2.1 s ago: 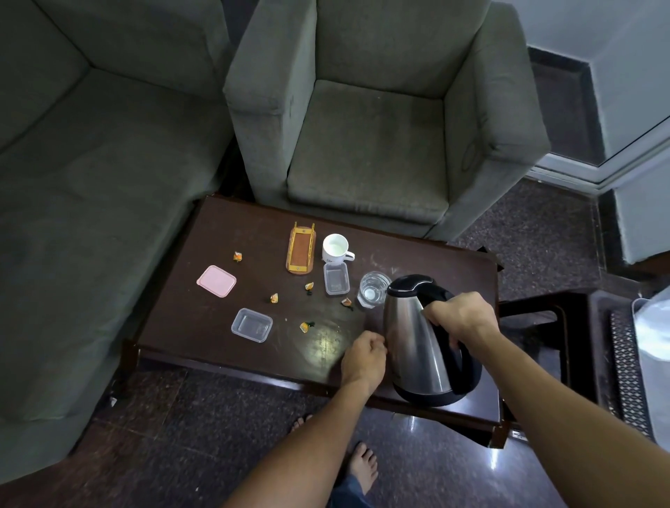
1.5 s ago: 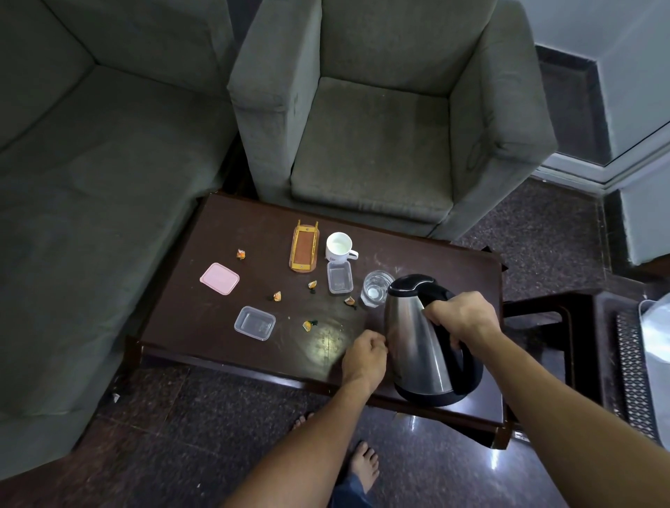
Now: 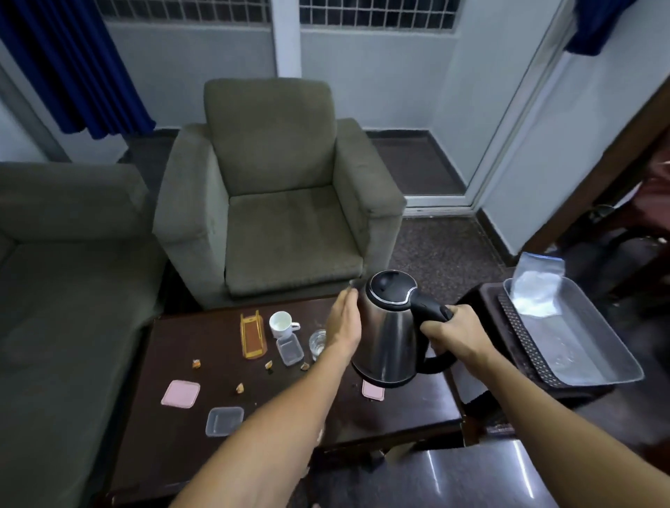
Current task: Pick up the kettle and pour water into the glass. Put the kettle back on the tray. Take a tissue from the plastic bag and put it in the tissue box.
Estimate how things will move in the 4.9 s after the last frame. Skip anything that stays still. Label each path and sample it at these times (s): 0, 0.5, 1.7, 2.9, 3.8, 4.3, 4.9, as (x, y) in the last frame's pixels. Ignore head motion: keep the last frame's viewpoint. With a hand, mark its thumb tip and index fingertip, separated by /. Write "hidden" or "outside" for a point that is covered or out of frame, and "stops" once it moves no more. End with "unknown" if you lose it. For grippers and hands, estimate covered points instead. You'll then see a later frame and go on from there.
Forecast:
steel electric kettle with black handle: (390, 329) (470, 297) (609, 321) (591, 340) (579, 340) stops
clear zip bag with blue seal: (537, 284) (537, 284) (537, 284) (537, 284) (543, 295) (527, 301) (521, 301)
white paper tissue: (536, 292) (536, 292) (536, 292) (536, 292) (544, 301) (529, 308) (522, 308)
left hand: (353, 292)/(358, 288) (440, 251)/(445, 263) (594, 303)/(601, 315) (587, 323)/(590, 330) (579, 250)/(575, 250) (540, 257)/(537, 252) (531, 252)/(530, 256)
right hand: (428, 332)/(435, 334) (527, 307)/(528, 306) outside (648, 347)/(640, 339) (585, 260)/(573, 252) (552, 262)/(545, 252) (536, 255)/(532, 254)

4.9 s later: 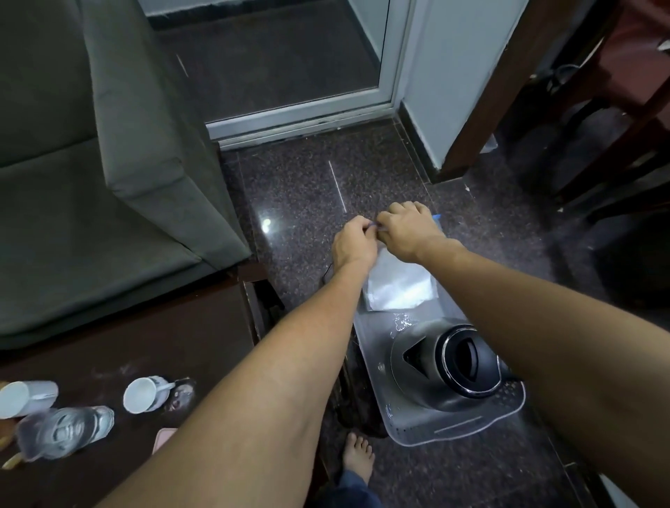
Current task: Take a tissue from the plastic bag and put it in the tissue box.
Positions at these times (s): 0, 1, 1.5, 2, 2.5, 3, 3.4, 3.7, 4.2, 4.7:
clear zip bag with blue seal: (400, 271) outside hidden hidden hidden hidden hidden hidden hidden hidden
white paper tissue: (400, 283) outside outside outside outside outside outside outside outside outside

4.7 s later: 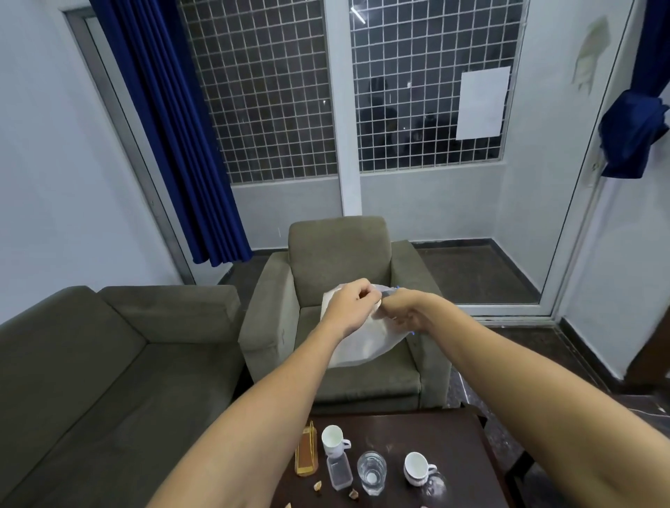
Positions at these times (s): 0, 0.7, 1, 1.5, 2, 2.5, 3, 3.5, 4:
clear zip bag with blue seal: (364, 332) (395, 328) (383, 318) (390, 345) (445, 372) (458, 413) (459, 447) stops
white paper tissue: (361, 337) (388, 337) (370, 316) (382, 347) (511, 304) (546, 345) (533, 382) (456, 366) (349, 329)
left hand: (375, 295)/(373, 305) (387, 296)/(382, 308) (321, 292)/(331, 302) (339, 342)/(344, 345) (396, 376)/(403, 378) (451, 427)/(447, 429) (455, 455)/(457, 468) (418, 345)/(438, 367) (326, 318)/(325, 321)
right hand: (377, 315)/(372, 309) (379, 305)/(383, 313) (381, 303)/(369, 302) (391, 333)/(388, 331) (517, 301)/(510, 293) (553, 344)/(550, 339) (538, 378)/(531, 370) (463, 363)/(455, 356) (367, 331)/(363, 330)

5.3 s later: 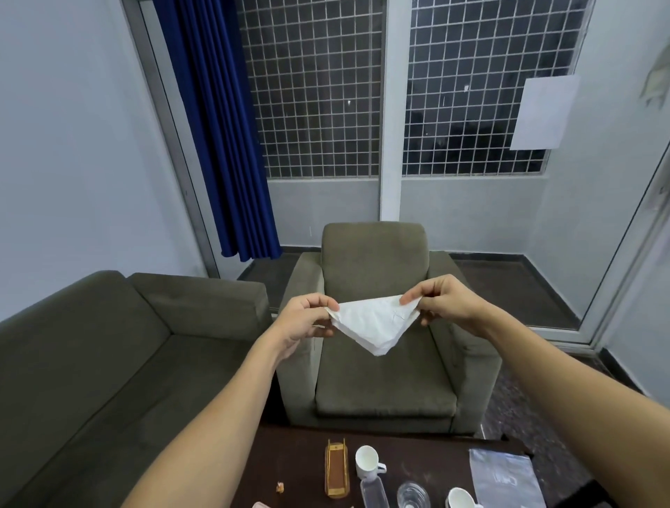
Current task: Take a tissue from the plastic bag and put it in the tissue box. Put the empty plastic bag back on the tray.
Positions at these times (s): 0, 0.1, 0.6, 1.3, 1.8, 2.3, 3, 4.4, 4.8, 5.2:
white paper tissue: (376, 322) (378, 323) (378, 323) (330, 349) (329, 387) (331, 433) (335, 455) (341, 455) stops
left hand: (330, 318)/(339, 314) (331, 318)/(342, 315) (350, 311)/(339, 300) (323, 329)/(323, 327) (326, 372)/(325, 366) (333, 416)/(328, 417) (337, 436)/(333, 438) (458, 409)/(463, 414) (492, 446)/(497, 445) (479, 458)/(466, 446)
right hand: (422, 306)/(404, 306) (421, 308)/(406, 308) (407, 317)/(406, 301) (338, 379)/(339, 347) (337, 413)/(338, 420) (337, 456)/(337, 466) (338, 480)/(338, 487) (466, 429)/(468, 432) (537, 479)/(533, 482) (538, 479)/(539, 483)

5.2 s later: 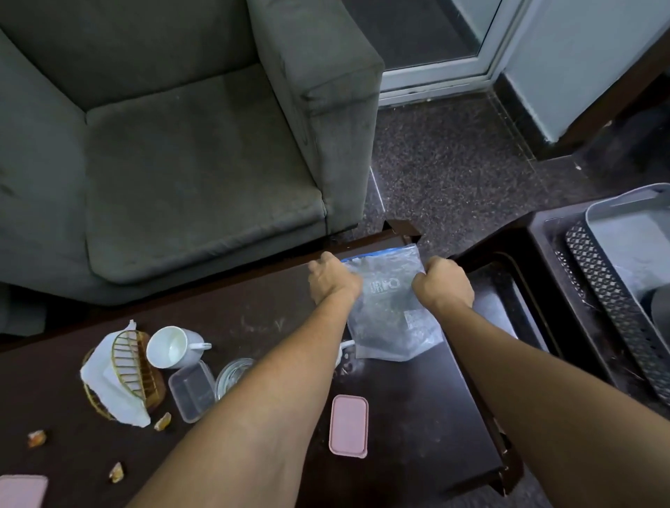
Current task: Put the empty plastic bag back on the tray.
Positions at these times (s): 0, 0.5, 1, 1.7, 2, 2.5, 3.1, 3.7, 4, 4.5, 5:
clear zip bag with blue seal: (389, 304) (392, 309) (409, 223) hidden hidden hidden hidden hidden hidden outside outside
left hand: (349, 275)/(331, 263) (347, 301)/(332, 289) (361, 218)/(341, 222) unknown
right hand: (427, 276)/(429, 277) (424, 290)/(434, 290) (447, 177)/(456, 181) unknown

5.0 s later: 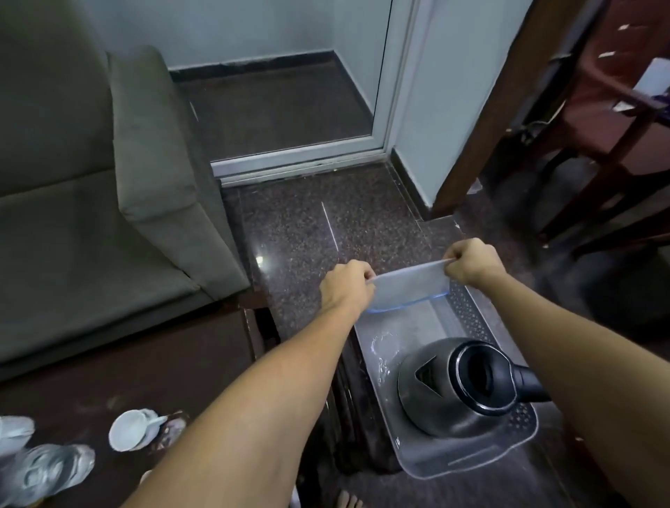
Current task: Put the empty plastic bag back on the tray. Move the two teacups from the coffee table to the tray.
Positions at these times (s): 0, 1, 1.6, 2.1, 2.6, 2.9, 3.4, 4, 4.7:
white teacup: (134, 430) (134, 430) (134, 430) (134, 430) (134, 430) (131, 430) (137, 422) (210, 343) (432, 298)
left hand: (369, 285)/(374, 280) (383, 298)/(363, 257) (243, 292)/(230, 268) outside (9, 467)/(14, 447) (68, 465)/(81, 432) (90, 463)/(111, 436) (164, 400)/(184, 353) (393, 324)/(416, 297)
right hand: (455, 268)/(445, 268) (438, 277)/(442, 251) (311, 267)/(316, 240) (23, 384)/(34, 366) (69, 448)/(84, 419) (104, 464)/(125, 429) (98, 450)/(127, 426) (158, 371)/(194, 345) (424, 316)/(434, 285)

